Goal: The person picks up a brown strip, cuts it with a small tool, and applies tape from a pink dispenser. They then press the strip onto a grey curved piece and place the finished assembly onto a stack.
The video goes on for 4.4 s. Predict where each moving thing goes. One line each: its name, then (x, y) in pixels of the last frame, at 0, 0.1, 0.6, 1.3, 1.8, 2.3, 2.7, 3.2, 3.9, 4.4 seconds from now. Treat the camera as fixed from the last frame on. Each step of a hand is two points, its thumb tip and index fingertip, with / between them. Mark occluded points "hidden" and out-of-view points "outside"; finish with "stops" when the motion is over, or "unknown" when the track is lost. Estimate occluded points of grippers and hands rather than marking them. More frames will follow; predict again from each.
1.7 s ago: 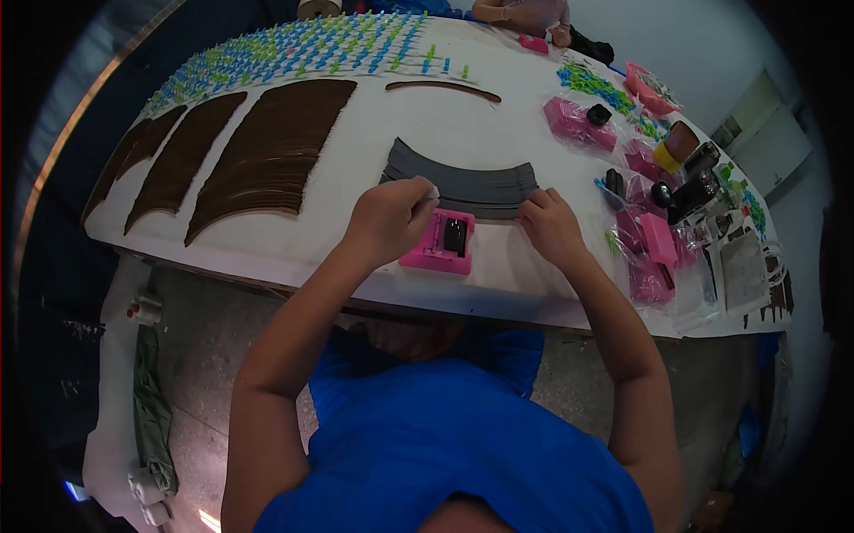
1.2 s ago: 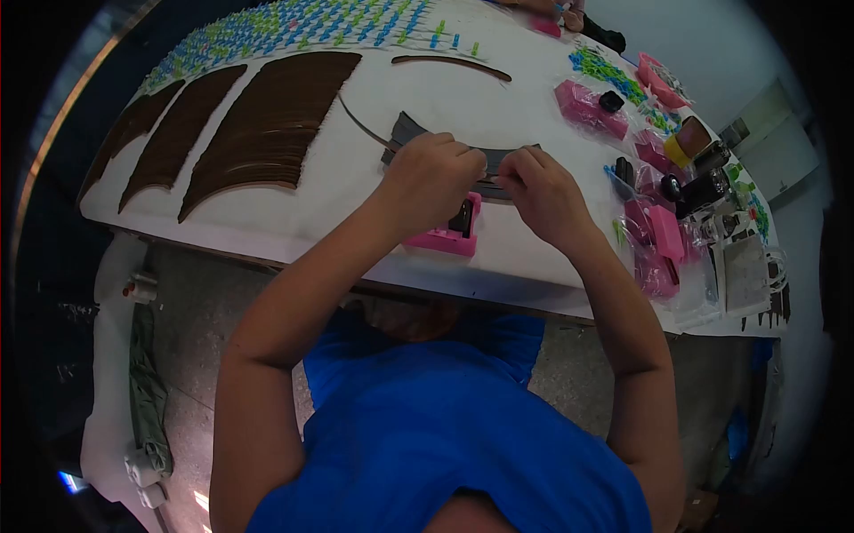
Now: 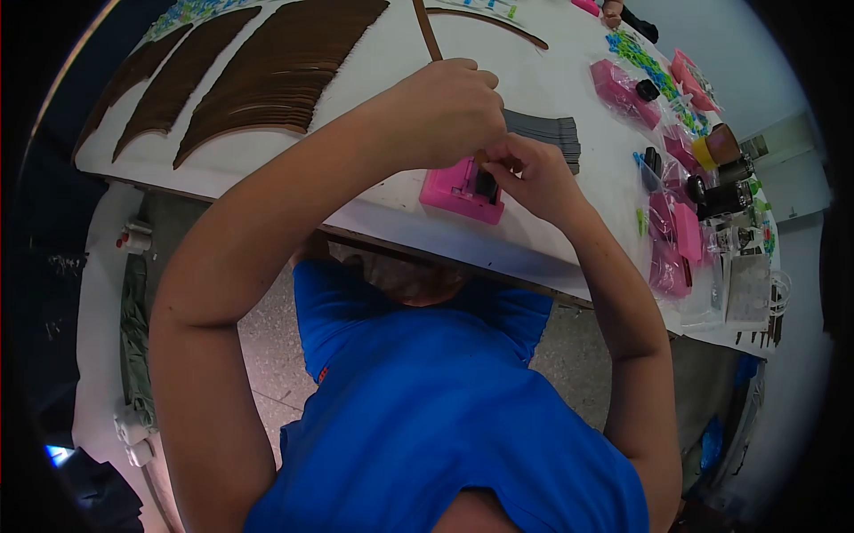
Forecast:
curved brown leather strip: (438, 59) (430, 63) (393, 124) (448, 156) (540, 190) (599, 179) (633, 137) (586, 152) (542, 186) (539, 187)
left hand: (470, 133)/(464, 138) (463, 133)/(467, 138) (459, 160)/(474, 158) (462, 166)/(479, 163) (472, 167)/(485, 167) (502, 171)/(510, 169) (515, 161)/(520, 147) (465, 133)/(468, 118) (474, 164)/(483, 165) (472, 165)/(481, 165)
right hand: (491, 165)/(491, 155) (493, 166)/(494, 155) (519, 181)/(508, 172) (549, 195)/(540, 187) (626, 238)/(623, 227) (687, 204)/(687, 194) (726, 148)/(723, 124) (691, 190)/(693, 175) (634, 234)/(631, 222) (628, 235)/(626, 225)

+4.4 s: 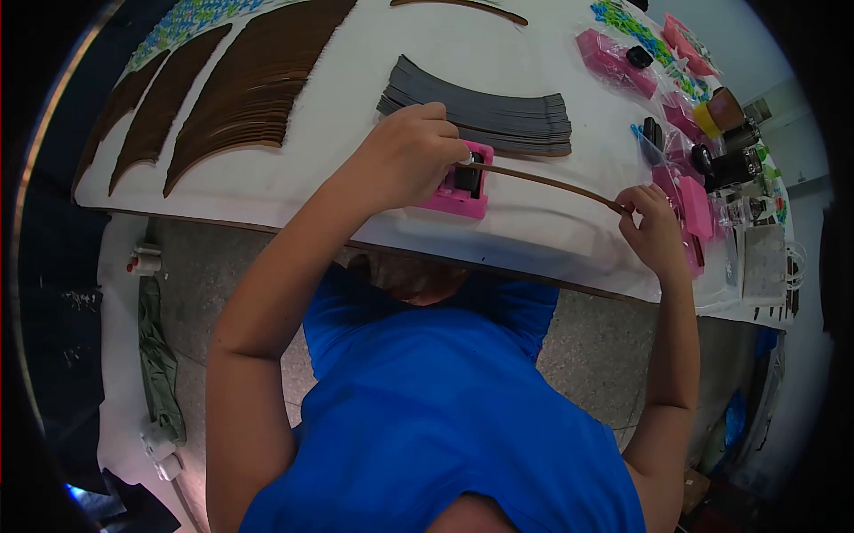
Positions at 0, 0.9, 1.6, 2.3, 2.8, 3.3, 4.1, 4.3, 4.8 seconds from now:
curved brown leather strip: (523, 175) (537, 127) (524, 65) (523, 72) (516, 31) (473, 11) outside stops
left hand: (447, 159)/(455, 158) (405, 123)/(420, 109) (350, 120)/(357, 105) (346, 125)/(354, 110) (369, 63)/(381, 45) (384, 12)/(381, 8) (393, 12)/(389, 2) (395, 11)/(390, 2) (394, 8)/(376, 0)
right hand: (630, 216)/(626, 205) (643, 217)/(642, 206) (651, 178)/(634, 154) (644, 201)/(630, 144) (607, 98)/(610, 91) (546, 32)/(549, 32) (518, 32)/(523, 31) stops

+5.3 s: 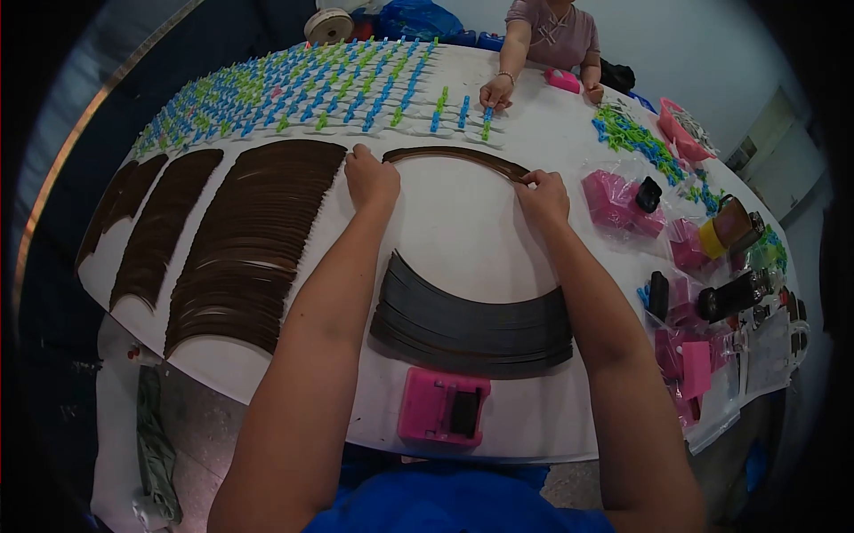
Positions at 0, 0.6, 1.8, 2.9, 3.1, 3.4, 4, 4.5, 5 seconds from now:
curved brown leather strip: hidden hidden (464, 368) (354, 353) (361, 328) (386, 309) (395, 294) (346, 342) (353, 374)
left hand: (385, 164)/(366, 154) (387, 165)/(369, 153) (388, 206)/(377, 202) (433, 419)/(442, 412) (423, 413)/(429, 411) (431, 415)/(429, 417) (429, 409)/(426, 411) (405, 397)/(417, 399) (422, 408)/(438, 407)
right hand: (519, 187)/(525, 183) (526, 182)/(547, 175) (548, 374)/(554, 370) (501, 417)/(503, 412) (475, 419)/(475, 411) (465, 413)/(465, 404) (461, 405)/(461, 392) (477, 407)/(472, 400) (501, 410)/(485, 408)

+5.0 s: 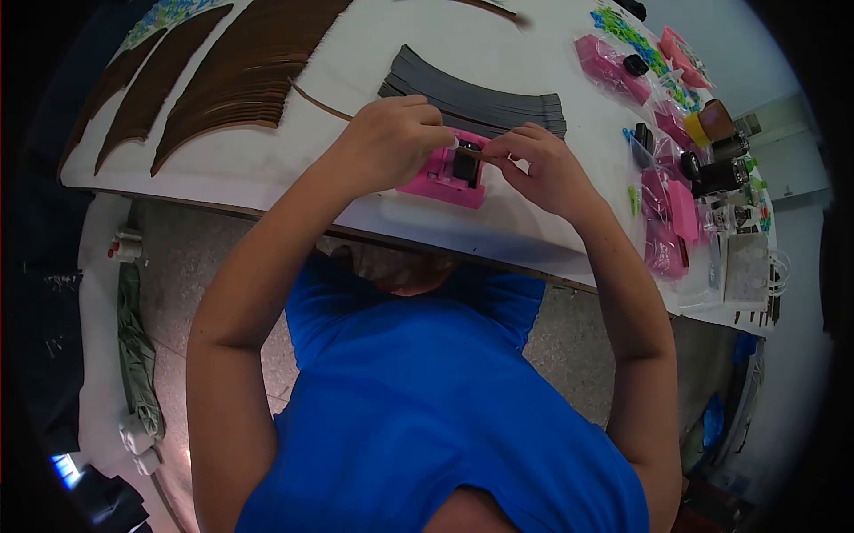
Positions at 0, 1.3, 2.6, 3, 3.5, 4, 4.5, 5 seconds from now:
curved brown leather strip: (358, 123) (511, 167) (616, 125) (558, 85) (528, 14) (480, 12) (466, 8) outside
left hand: (427, 145)/(445, 141) (446, 153)/(460, 150) (518, 158)/(522, 143) (433, 78)/(439, 66) (382, 38)/(397, 19) (385, 4)/outside (398, 10)/outside (397, 3)/outside
right hand: (504, 162)/(490, 154) (613, 211)/(608, 203) (711, 132)/(708, 121) (648, 180)/(649, 171) (639, 120)/(631, 79) (558, 43)/(561, 45) (526, 37)/(529, 38) (522, 34)/(525, 33)

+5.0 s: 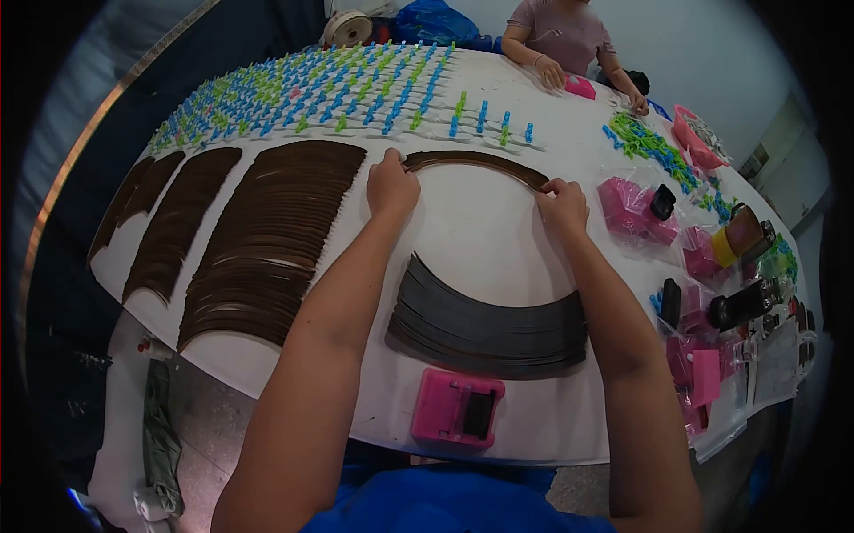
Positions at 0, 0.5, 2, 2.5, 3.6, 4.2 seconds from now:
curved brown leather strip: hidden hidden hidden (482, 372) (392, 347) (409, 316)
left hand: (405, 175)/(401, 165) (404, 171)/(387, 161) (405, 175)/(390, 159) (402, 234)/(392, 222) (457, 414)/(462, 410) (445, 410)/(449, 410)
right hand: (542, 196)/(544, 192) (541, 196)/(544, 192) (565, 262)/(569, 266) (554, 380)/(560, 379) (512, 420)/(515, 413) (480, 413)/(477, 404)

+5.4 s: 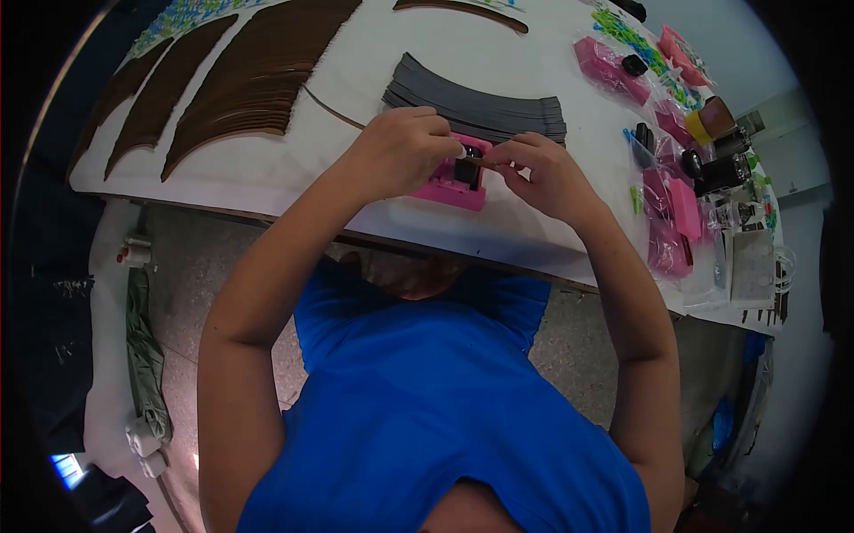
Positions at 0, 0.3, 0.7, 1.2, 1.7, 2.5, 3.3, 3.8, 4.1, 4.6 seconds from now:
curved brown leather strip: (371, 131) (369, 134) (473, 159) (528, 174) (543, 173) (575, 123) (534, 45) (477, 18) (465, 16) (463, 10)
left hand: (437, 155)/(452, 151) (436, 154)/(451, 151) (440, 155)/(455, 154) (447, 155)/(466, 154) (456, 155)/(471, 155) (471, 133)/(480, 112) (395, 58)/(398, 41) (394, 15)/(383, 7) (397, 21)/(392, 9) (397, 16)/(391, 6)
right hand: (505, 168)/(489, 159) (507, 168)/(491, 161) (584, 198)/(574, 189) (624, 215)/(620, 206) (635, 210)/(631, 201) (684, 138)/(684, 134) (626, 122)/(629, 107) (550, 44)/(553, 43) (525, 37)/(528, 37) (519, 41)/(521, 39)

